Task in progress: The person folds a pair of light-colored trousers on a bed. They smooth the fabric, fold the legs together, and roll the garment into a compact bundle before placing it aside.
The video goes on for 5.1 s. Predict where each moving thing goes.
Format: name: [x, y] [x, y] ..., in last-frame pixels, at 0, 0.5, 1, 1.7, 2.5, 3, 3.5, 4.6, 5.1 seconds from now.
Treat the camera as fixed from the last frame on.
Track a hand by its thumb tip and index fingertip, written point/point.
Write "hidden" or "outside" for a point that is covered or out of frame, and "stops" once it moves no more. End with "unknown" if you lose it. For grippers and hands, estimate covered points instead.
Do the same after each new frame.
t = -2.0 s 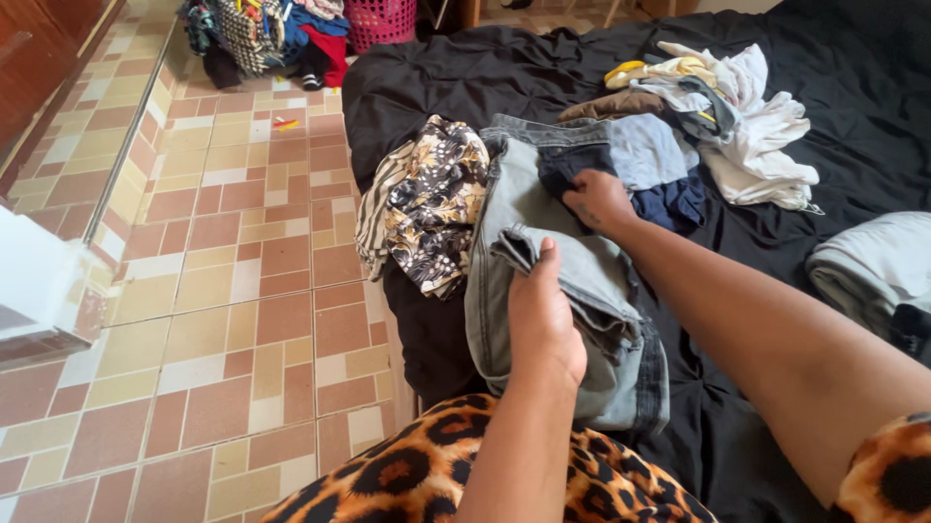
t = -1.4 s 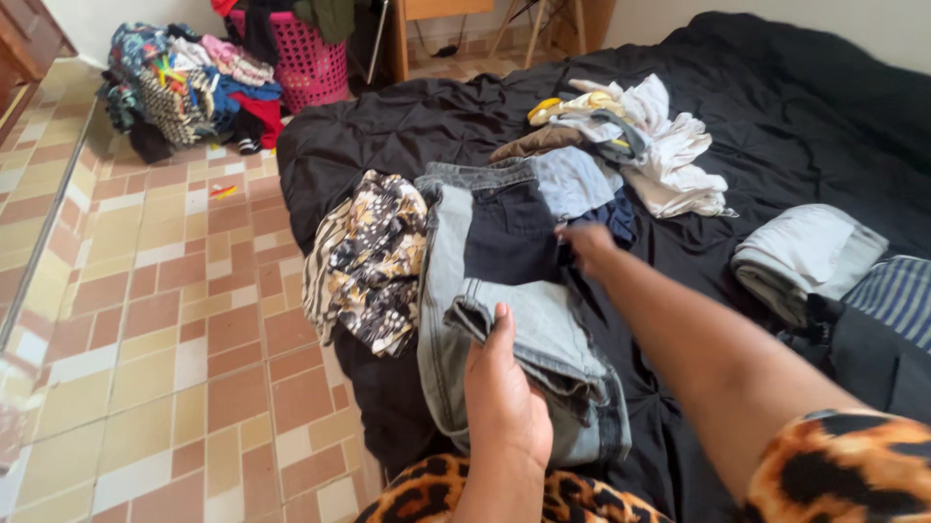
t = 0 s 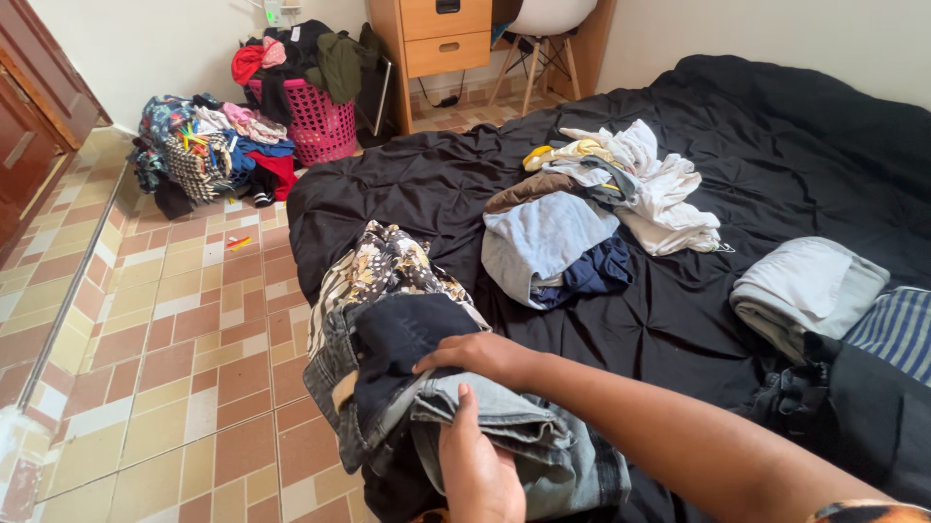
light grey-blue inside-out jeans: [458, 395] [448, 312] [501, 275] [488, 318] [487, 328] [502, 330] [533, 324] [524, 335] [529, 332]
left hand: [456, 385]/[468, 371] [559, 405]/[537, 394] [512, 414]/[504, 409] [316, 468]/[346, 434] [317, 463]/[301, 465] [446, 498]/[406, 475] [435, 464]/[430, 445] [436, 483]/[448, 472] [439, 488]/[449, 479]
right hand: [455, 381]/[415, 368] [466, 142]/[453, 146] [535, 286]/[537, 266] [509, 304]/[504, 293] [524, 406]/[515, 384] [556, 471]/[539, 458] outside/[476, 448] [509, 486]/[476, 446] [499, 498]/[460, 461]

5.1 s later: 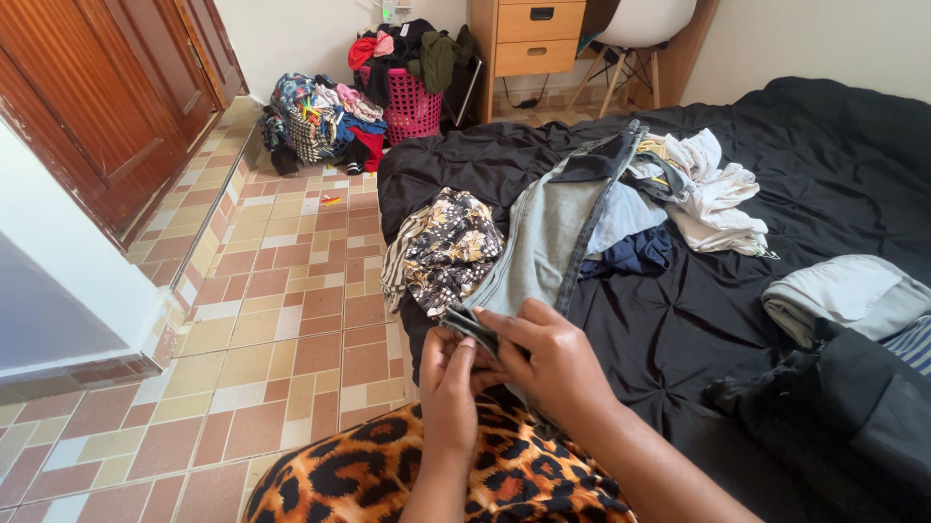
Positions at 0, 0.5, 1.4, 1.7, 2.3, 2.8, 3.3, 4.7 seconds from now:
light grey-blue inside-out jeans: [545, 240] [540, 248] [533, 260] [531, 260] [537, 245] [541, 225] [539, 233] [549, 231]
left hand: [466, 338]/[473, 335] [449, 328]/[457, 335] [425, 325]/[438, 335] [413, 327]/[429, 329] [420, 312]/[437, 322] [501, 302]/[474, 253] [500, 303]/[486, 254] [488, 295]/[485, 276]
right hand: [503, 340]/[483, 308] [490, 396]/[469, 340] [520, 390]/[507, 368] [517, 401]/[511, 381] [543, 355]/[550, 339] [590, 307]/[595, 285] [577, 314]/[585, 295] [594, 309]/[591, 286]

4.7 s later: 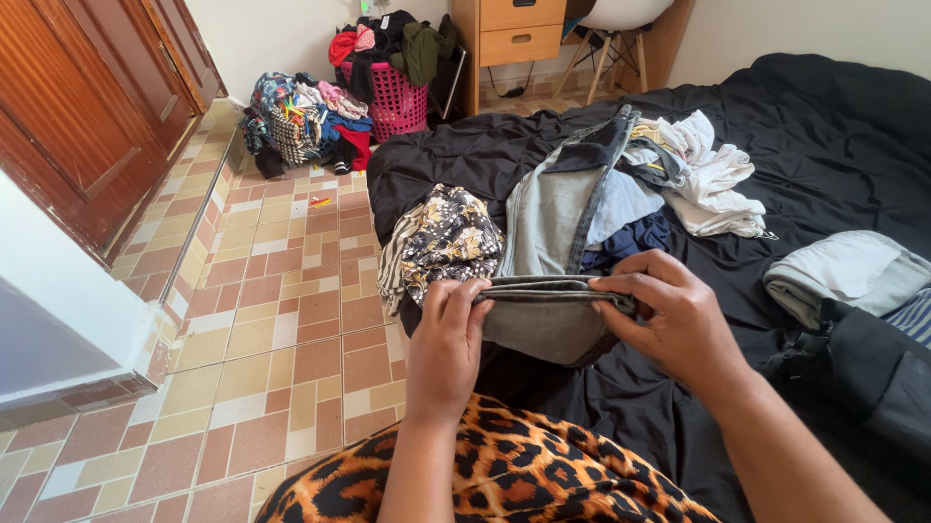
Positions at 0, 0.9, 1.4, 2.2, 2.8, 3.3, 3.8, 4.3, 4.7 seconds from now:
light grey-blue inside-out jeans: [550, 230] [550, 247] [545, 252] [550, 248] [547, 248] [546, 246] [546, 248] [542, 251] [537, 261]
left hand: [489, 301]/[485, 281] [508, 317]/[506, 305] [499, 311]/[497, 313] [481, 304]/[480, 302] [485, 309]/[484, 306] [482, 306]/[484, 305] [483, 305]/[483, 304] [484, 307]/[485, 303] [483, 318]/[484, 315]
right hand: [600, 309]/[596, 285] [564, 349]/[568, 333] [571, 337]/[569, 328] [578, 333]/[591, 326] [586, 326]/[586, 313] [592, 324]/[590, 311] [602, 331]/[588, 308] [592, 341]/[600, 329] [581, 402]/[568, 398]

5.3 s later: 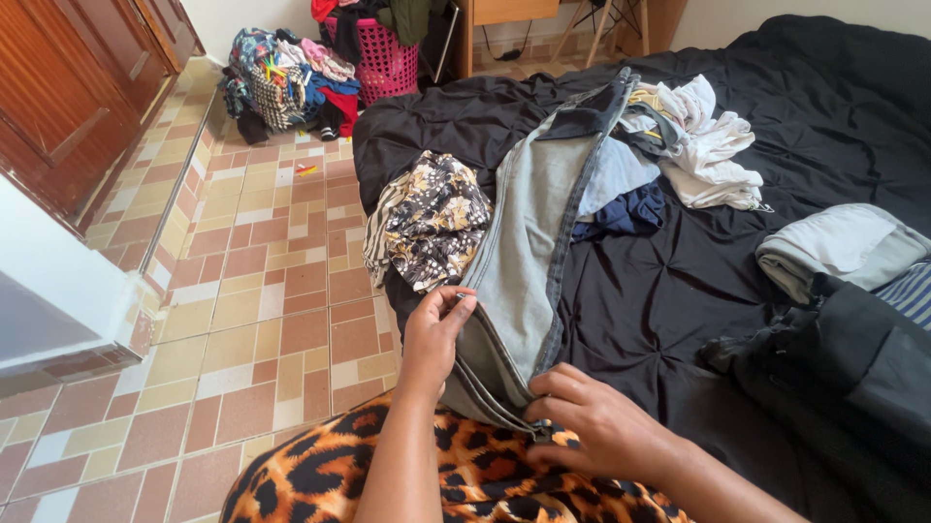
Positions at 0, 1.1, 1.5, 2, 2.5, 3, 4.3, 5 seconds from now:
light grey-blue inside-out jeans: [524, 247] [535, 226] [530, 224] [537, 224] [537, 225] [535, 231] [541, 214] [543, 211]
left hand: [471, 299]/[473, 296] [478, 294]/[469, 288] [495, 299]/[486, 295] [500, 304]/[502, 289] [527, 326]/[536, 318] [539, 354]/[555, 347] [531, 298]/[516, 296] [496, 277]/[487, 280]
right hand: [535, 455]/[535, 417] [558, 383]/[564, 372] [600, 334]/[586, 330] [590, 332]/[590, 310] [605, 317]/[609, 303] [605, 323]/[601, 313] [599, 333]/[600, 319] [567, 338]/[583, 330]

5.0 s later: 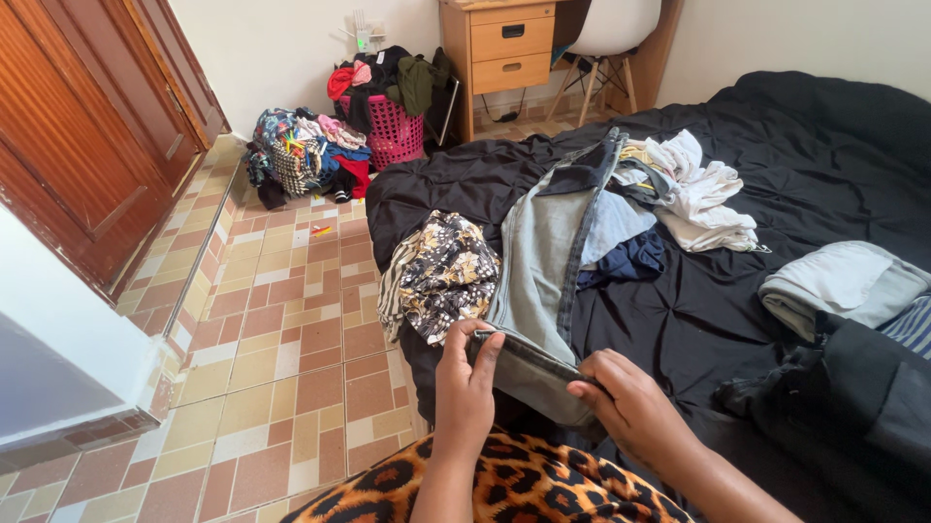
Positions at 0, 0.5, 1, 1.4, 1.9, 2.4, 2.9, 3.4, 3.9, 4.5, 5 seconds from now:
light grey-blue inside-out jeans: [540, 269] [536, 272] [532, 295] [512, 298] [519, 303] [505, 301] [517, 287] [519, 283] [505, 294] [503, 269] [457, 256]
left hand: [499, 332]/[491, 335] [476, 332]/[471, 330] [418, 342]/[448, 365] [357, 350]/[386, 374] [316, 356]/[351, 377] [337, 343]/[371, 370] [374, 274]/[399, 299] [414, 273]/[437, 310] [410, 280]/[434, 319] [362, 298]/[395, 331] [312, 300]/[350, 333]
right hand: [571, 388]/[585, 380] [571, 391]/[585, 357] [516, 467]/[529, 449] [567, 348]/[562, 355] [567, 298]/[572, 316] [552, 287]/[558, 291] [574, 265]/[572, 266] [575, 189]/[579, 184] [538, 279]/[521, 263] [500, 306]/[493, 296] [488, 299]/[496, 274]

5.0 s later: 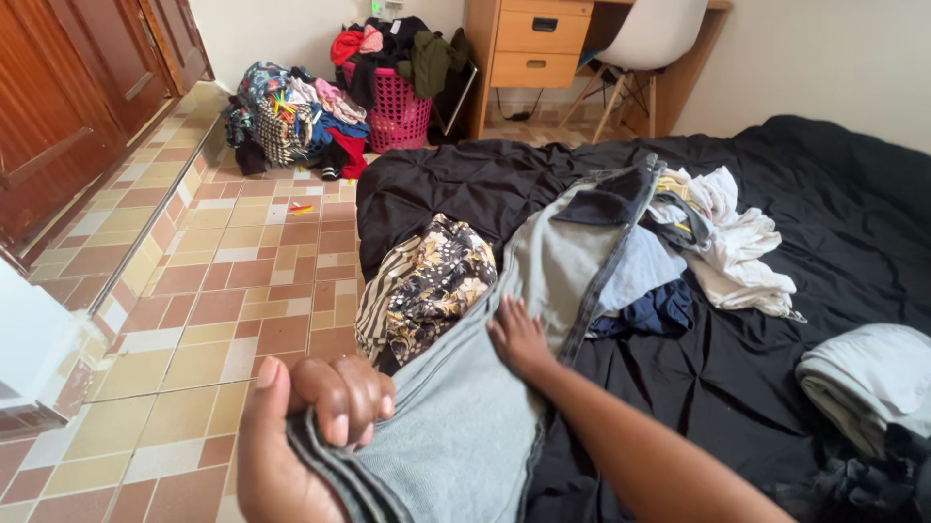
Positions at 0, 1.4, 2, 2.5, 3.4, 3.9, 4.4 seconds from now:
light grey-blue inside-out jeans: [509, 320] [483, 319] [467, 321] [470, 342] [456, 360] [408, 395] [448, 357]
left hand: [267, 364]/[324, 429] [160, 363]/[213, 403] [104, 369]/[160, 402] [162, 352]/[218, 391] [134, 356]/[169, 385] [186, 358]/[235, 411] [206, 353]/[253, 395]
right hand: [488, 326]/[500, 296] [429, 350]/[438, 313] [358, 461]/[298, 397] [438, 312]/[434, 288] outside/[102, 495] [473, 276]/[471, 266] [420, 395]/[409, 359]

